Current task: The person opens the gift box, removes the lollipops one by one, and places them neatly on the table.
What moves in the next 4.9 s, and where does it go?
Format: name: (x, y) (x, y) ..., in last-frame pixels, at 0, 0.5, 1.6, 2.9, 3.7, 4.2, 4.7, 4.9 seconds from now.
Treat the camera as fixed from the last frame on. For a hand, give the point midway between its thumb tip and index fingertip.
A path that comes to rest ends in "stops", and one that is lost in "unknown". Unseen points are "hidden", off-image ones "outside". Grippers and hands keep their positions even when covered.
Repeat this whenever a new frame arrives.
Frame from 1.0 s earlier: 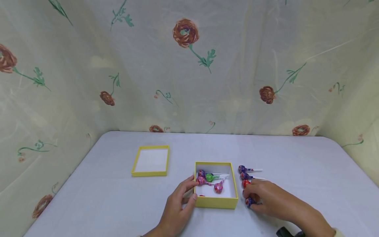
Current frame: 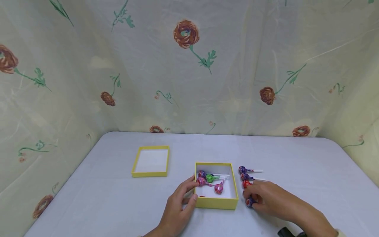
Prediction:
right hand: (248, 199) (248, 199) (234, 184) (219, 179) (218, 186) stops

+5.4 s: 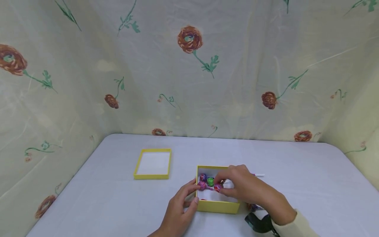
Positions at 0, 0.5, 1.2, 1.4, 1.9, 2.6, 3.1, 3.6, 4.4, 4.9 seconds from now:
pink lollipop: (218, 187) (225, 180) (252, 168) (255, 167) (262, 168) (266, 172) (267, 176) (266, 179) stops
right hand: (218, 183) (225, 177) (249, 165) (252, 164) (258, 165) (263, 170) (264, 173) (262, 175) (263, 174) (261, 172)

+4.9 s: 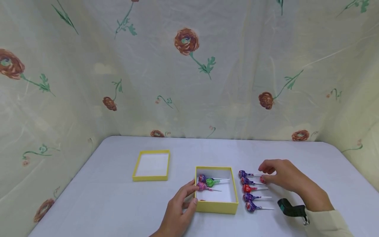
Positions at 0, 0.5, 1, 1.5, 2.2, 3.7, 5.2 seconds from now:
red lollipop: (202, 201) (202, 201) (202, 201) (202, 201) (202, 201) (203, 199) (203, 191)
right hand: (259, 172) (251, 170) (241, 173) (230, 175) (210, 185) (206, 196) (205, 186)

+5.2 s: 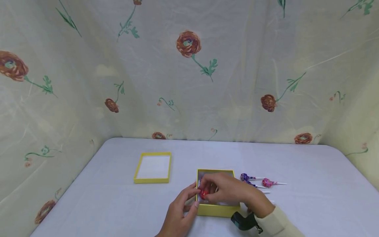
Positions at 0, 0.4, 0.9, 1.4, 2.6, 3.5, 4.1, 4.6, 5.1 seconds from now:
red lollipop: (204, 194) (207, 189) (215, 181) (226, 180) (262, 185) (268, 188) stops
right hand: (206, 189) (209, 186) (216, 179) (227, 178) (259, 182) (263, 185) stops

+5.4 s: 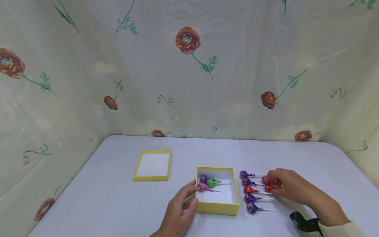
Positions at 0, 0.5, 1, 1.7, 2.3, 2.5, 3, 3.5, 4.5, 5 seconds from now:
right hand: (265, 184) (265, 184) (266, 183) (264, 185) (264, 184) (264, 184) (264, 181) (252, 174) (219, 169) (213, 174)

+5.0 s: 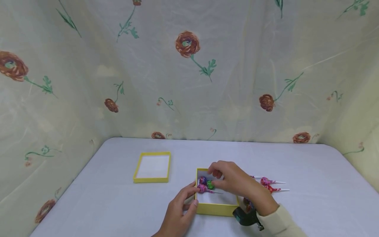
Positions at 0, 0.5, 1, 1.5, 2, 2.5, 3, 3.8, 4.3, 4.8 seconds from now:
green lollipop: (211, 185) (211, 185) (211, 184) (211, 184) (211, 184) (212, 181) (211, 180) (215, 177) (227, 179) (247, 182)
right hand: (212, 175) (212, 179) (210, 181) (211, 181) (212, 182) (212, 180) (211, 178) (215, 175) (228, 177) (244, 180)

